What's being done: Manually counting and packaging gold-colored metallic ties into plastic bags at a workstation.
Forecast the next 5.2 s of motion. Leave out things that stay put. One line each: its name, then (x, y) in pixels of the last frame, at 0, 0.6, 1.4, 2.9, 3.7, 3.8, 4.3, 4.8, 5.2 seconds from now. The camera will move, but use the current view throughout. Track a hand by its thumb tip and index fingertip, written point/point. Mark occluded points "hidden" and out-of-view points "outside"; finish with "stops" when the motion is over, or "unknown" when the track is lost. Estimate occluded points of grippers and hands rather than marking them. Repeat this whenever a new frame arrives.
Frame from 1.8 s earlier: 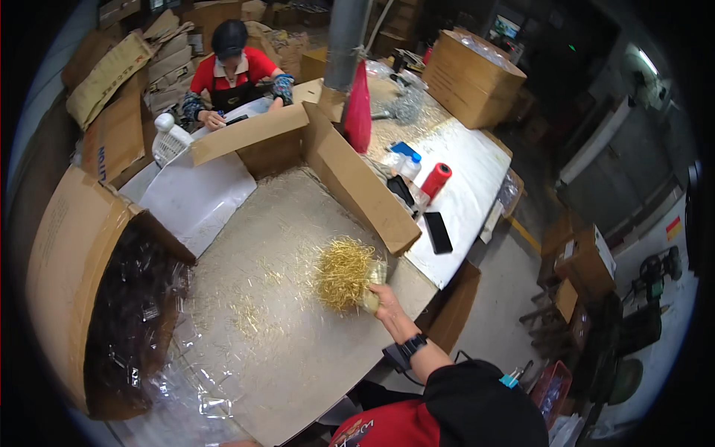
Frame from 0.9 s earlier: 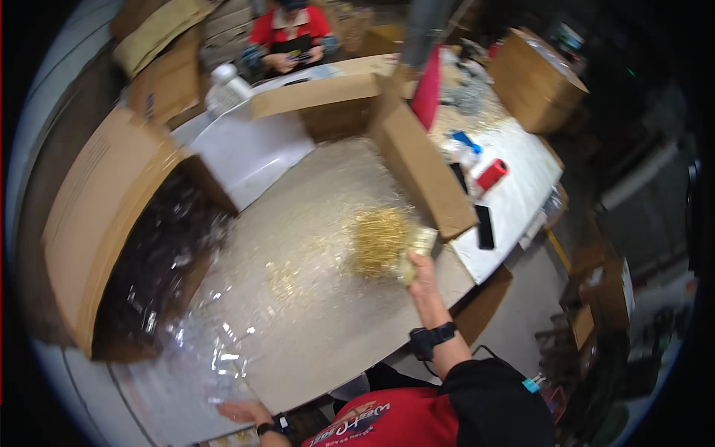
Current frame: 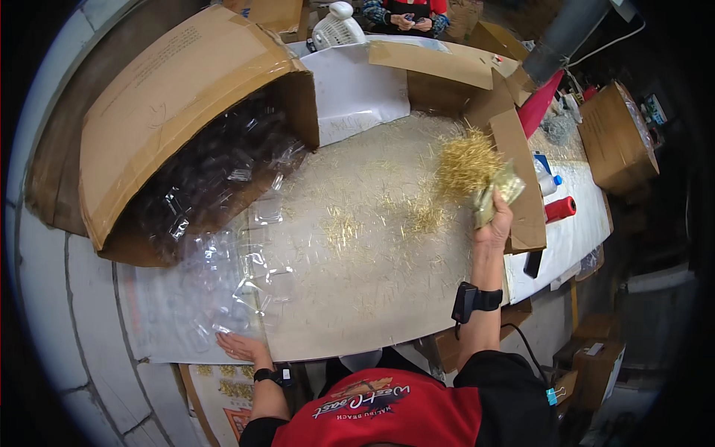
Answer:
plastic bag with clump of gold ties: (478, 173) (440, 163) (426, 150) (445, 125) stops
left hand: (228, 333)/(218, 332) (226, 332)/(214, 330) (229, 330)/(216, 330) (264, 256)/(250, 250) (260, 311)/(250, 303) (260, 312)/(250, 304) (236, 346)/(222, 347) (272, 343)/(254, 343) (272, 361)/(263, 352)
right hand: (490, 188)/(489, 178) (454, 170)/(452, 162) (440, 156)/(436, 150) (462, 119)/(457, 123) (409, 249)/(405, 237) (404, 257)/(398, 245) (405, 301)/(398, 287) (522, 271)/(532, 267) (486, 282)/(500, 271)

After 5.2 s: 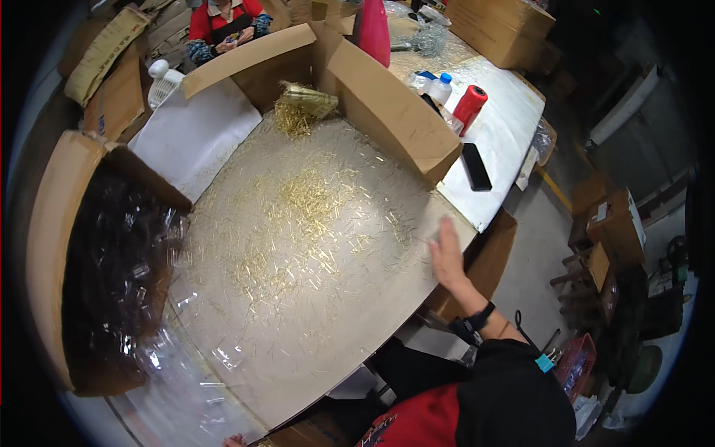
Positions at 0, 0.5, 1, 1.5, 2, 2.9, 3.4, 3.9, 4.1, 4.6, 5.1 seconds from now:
small clear plastic pack: hidden outside outside (392, 429) (392, 420) (399, 441) (402, 441) (401, 441) (398, 439) (397, 444) (396, 445)
left hand: (240, 446)/(227, 441) outside/(315, 446) outside (378, 428)/(387, 417) (373, 421)/(384, 410) (387, 435)/(397, 430) (388, 436)/(394, 429) (389, 438)/(391, 429) (381, 440)/(386, 431) (389, 446)/(385, 436) (391, 445)/(386, 435)
right hand: (427, 247)/(439, 222) (383, 339)/(387, 313) (387, 384)/(395, 358) (360, 427)/(351, 419) (404, 431)/(393, 435) (407, 442)/(394, 436) (404, 444)/(391, 440) (406, 445)/(393, 440) (409, 443)/(394, 443) stops

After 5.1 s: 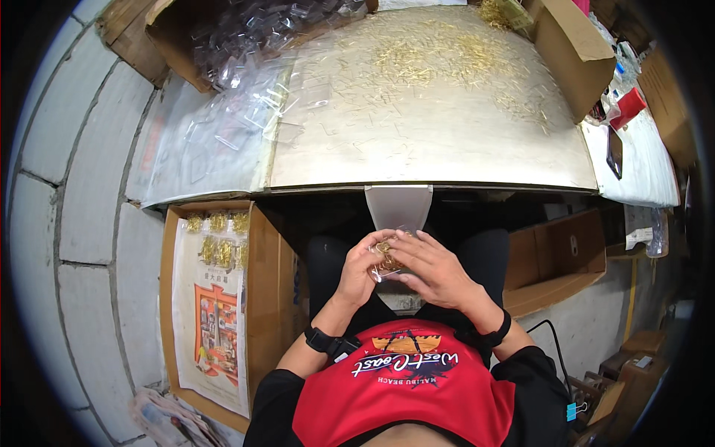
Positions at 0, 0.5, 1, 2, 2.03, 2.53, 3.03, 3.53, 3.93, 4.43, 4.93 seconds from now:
small clear plastic pack: (390, 255) (401, 244) (403, 245) (405, 247) (404, 249) (400, 276) (403, 261) (395, 249) (397, 265) (371, 265) (367, 275)
left hand: (382, 250)/(391, 230) (389, 267)/(393, 227) (396, 261)/(394, 228) (382, 240)/(398, 230) (380, 241)/(397, 232) (400, 254)/(412, 257) (398, 242)/(407, 234) (378, 237)/(384, 224) (388, 246)/(402, 245) (368, 247)/(377, 242) (355, 254)/(370, 259)
right hand: (405, 276)/(395, 247) (424, 254)/(423, 234) (433, 242)/(434, 237) (426, 234)/(426, 231) (424, 235)/(424, 234) (412, 251)/(410, 245) (416, 246)/(414, 240) (419, 249)/(417, 242) (418, 246)/(418, 238) (379, 244)/(373, 233) (376, 152)/(364, 139)

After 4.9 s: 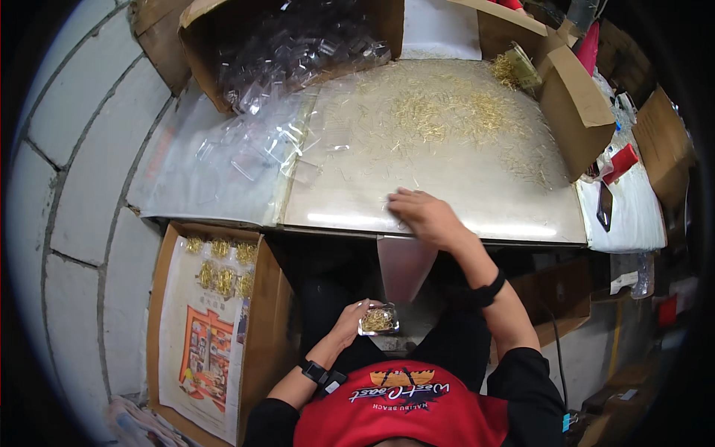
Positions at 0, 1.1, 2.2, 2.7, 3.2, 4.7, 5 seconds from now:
small clear plastic pack: (378, 320) (402, 309) (459, 310) (469, 298) (456, 298) (430, 311) (468, 311)
left hand: (368, 299)/(381, 305) (391, 288)/(403, 291) (452, 279)/(458, 288) (464, 274)/(471, 278) (447, 276)/(455, 272) (418, 295)/(426, 293) (458, 289)/(461, 287)
right hand: (402, 212)/(392, 199) (416, 282)/(405, 266) (471, 292)/(472, 287) (483, 285)/(479, 285) (456, 316)/(463, 287) (447, 287)/(442, 287) (486, 285)/(485, 282)

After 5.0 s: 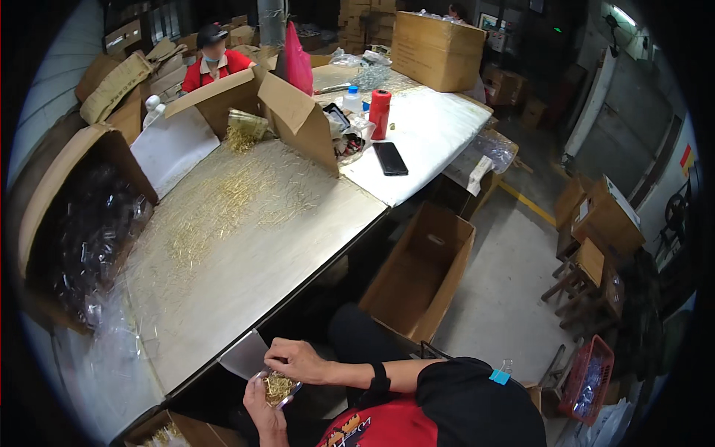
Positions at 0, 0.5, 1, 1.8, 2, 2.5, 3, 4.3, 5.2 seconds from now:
small clear plastic pack: (278, 387) (266, 390) (269, 396) (255, 399) (254, 406) (251, 405) (258, 408) outside outside
left hand: (256, 378)/(264, 373) (242, 386)/(250, 380) (235, 396)/(243, 389) (225, 403)/(228, 394) (226, 407)/(228, 398) (221, 410)/(227, 402) (227, 412)/(234, 405) unknown
right hand: (268, 363)/(269, 360) (260, 373)/(263, 373) (252, 387)/(251, 386) (246, 408)/(229, 392) (247, 418)/(227, 401) (250, 426)/(230, 408) (260, 430)/(236, 412) outside (183, 403)/(171, 399)

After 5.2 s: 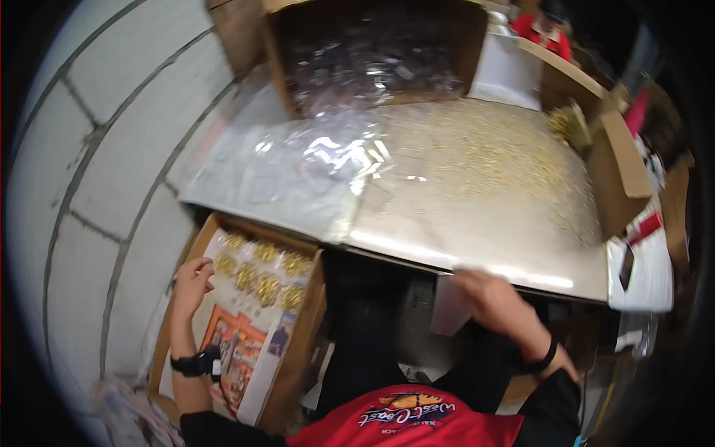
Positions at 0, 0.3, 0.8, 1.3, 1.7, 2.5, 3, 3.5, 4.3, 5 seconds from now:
small clear plastic pack: hidden hidden hidden hidden (383, 162) (475, 280) (435, 390) (451, 355) (453, 346) (472, 346)
left hand: (210, 265)/(213, 265) (294, 209)/(292, 210) (219, 263)/(221, 273) (219, 235)/(222, 232) (379, 157)/(373, 154) (473, 264)/(472, 254) (434, 387)/(445, 379) (454, 333)/(457, 340) (451, 327)/(461, 334) (466, 324)/(477, 333)
right hand: (466, 295)/(457, 279) (513, 179)/(516, 165) (522, 239)/(515, 214) (522, 235)/(511, 214) (533, 239)/(524, 216) (502, 209)/(519, 187) (492, 218)/(492, 195) (493, 256)/(497, 235) (498, 351)/(494, 339) (470, 371)/(479, 346)

